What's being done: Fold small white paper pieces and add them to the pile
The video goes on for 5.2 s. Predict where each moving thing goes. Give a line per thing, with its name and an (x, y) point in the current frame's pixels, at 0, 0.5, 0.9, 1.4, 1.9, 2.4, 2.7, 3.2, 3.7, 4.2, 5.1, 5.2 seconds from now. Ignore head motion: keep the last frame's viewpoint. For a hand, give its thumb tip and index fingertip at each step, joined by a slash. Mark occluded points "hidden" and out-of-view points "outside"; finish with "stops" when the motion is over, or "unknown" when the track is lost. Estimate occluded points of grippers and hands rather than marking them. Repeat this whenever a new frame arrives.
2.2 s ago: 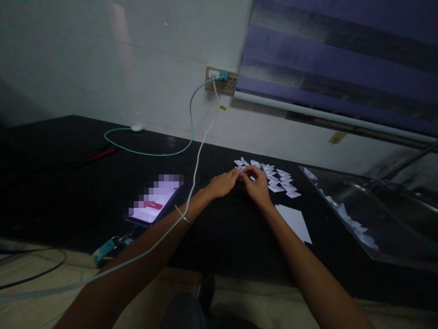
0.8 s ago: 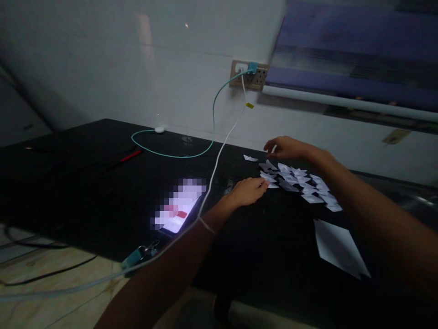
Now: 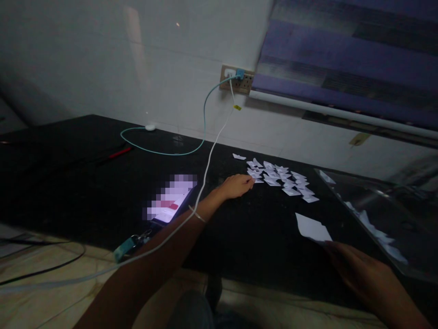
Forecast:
white paper sheet: (315, 230) (318, 242) (278, 194) (253, 180) (256, 184) (257, 174) (256, 178) (255, 176) (256, 176) (257, 177) (264, 175) (263, 175)
left hand: (255, 180)/(251, 190) (256, 180)/(252, 190) (257, 168)/(260, 184) (250, 161)/(259, 178) unknown
right hand: (333, 260)/(323, 249) (338, 254)/(330, 252) (297, 183)/(291, 178) (258, 175)/(263, 159) (258, 181)/(265, 165) (259, 174)/(259, 181) (256, 178)/(257, 178) (258, 176)/(256, 183) (259, 175)/(256, 182) (262, 174)/(259, 184) stops

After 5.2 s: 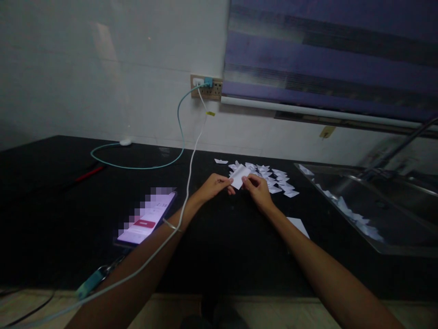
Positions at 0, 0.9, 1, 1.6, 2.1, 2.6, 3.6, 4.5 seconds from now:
white paper sheet: (240, 177) (234, 184) (233, 184) (235, 183) (236, 183) (236, 185) stops
left hand: (237, 180)/(235, 192) (236, 178)/(230, 189) (235, 178)/(228, 189) (231, 183)/(233, 181) (230, 173)/(234, 178) (240, 182)/(232, 196) (240, 187)/(229, 197) (236, 182)/(231, 192)
right hand: (241, 177)/(244, 186) (235, 186)/(242, 192) (234, 186)/(242, 193) (236, 186)/(241, 193) (240, 181)/(238, 177) (242, 180)/(237, 176) (236, 185)/(236, 184) (237, 184)/(237, 185)

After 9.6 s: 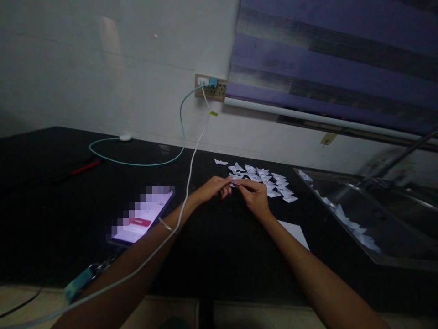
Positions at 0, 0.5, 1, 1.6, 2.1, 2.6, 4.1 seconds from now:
right hand: (237, 183)/(233, 182) (237, 182)/(236, 177) (234, 184)/(235, 181) (235, 186)/(230, 184) (237, 186)/(231, 183) (239, 184)/(235, 182) (236, 190)/(226, 188)

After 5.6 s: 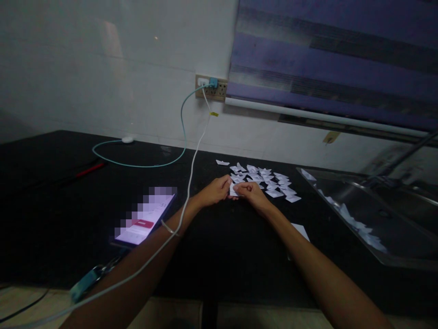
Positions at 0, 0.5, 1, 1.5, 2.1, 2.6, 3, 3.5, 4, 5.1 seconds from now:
white paper sheet: (233, 190) (233, 192) (231, 188) (232, 187) (232, 187) (233, 186) (232, 188) (232, 186) (236, 184) (232, 178)
right hand: (232, 188)/(231, 193) (233, 190)/(233, 197) (232, 186)/(231, 187) (230, 187)/(233, 185) (232, 185)/(233, 185) (231, 187)/(231, 183) (230, 189)/(234, 188) (232, 188)/(234, 187) (236, 183)/(239, 176) (239, 186)/(234, 178)

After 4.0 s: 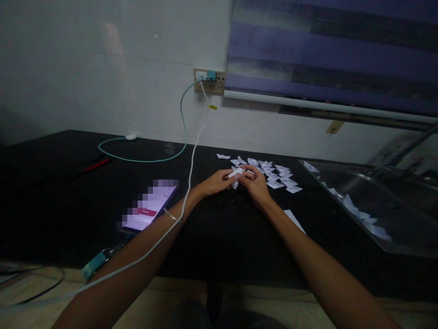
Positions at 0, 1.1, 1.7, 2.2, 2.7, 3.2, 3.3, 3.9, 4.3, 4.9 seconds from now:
left hand: (240, 177)/(237, 183) (238, 175)/(232, 185) (237, 174)/(232, 186) (239, 177)/(235, 187) (238, 177)/(236, 186) (236, 170)/(234, 184) (236, 168)/(232, 183) (238, 173)/(234, 185) (236, 173)/(234, 181) (234, 170)/(230, 176)
right hand: (236, 175)/(239, 168) (239, 178)/(235, 171) (240, 179)/(235, 169) (241, 179)/(241, 177) (239, 179)/(239, 176) (236, 184)/(228, 174) (233, 186)/(226, 174) (238, 174)/(236, 179) (234, 179)/(236, 180) (237, 176)/(237, 176)

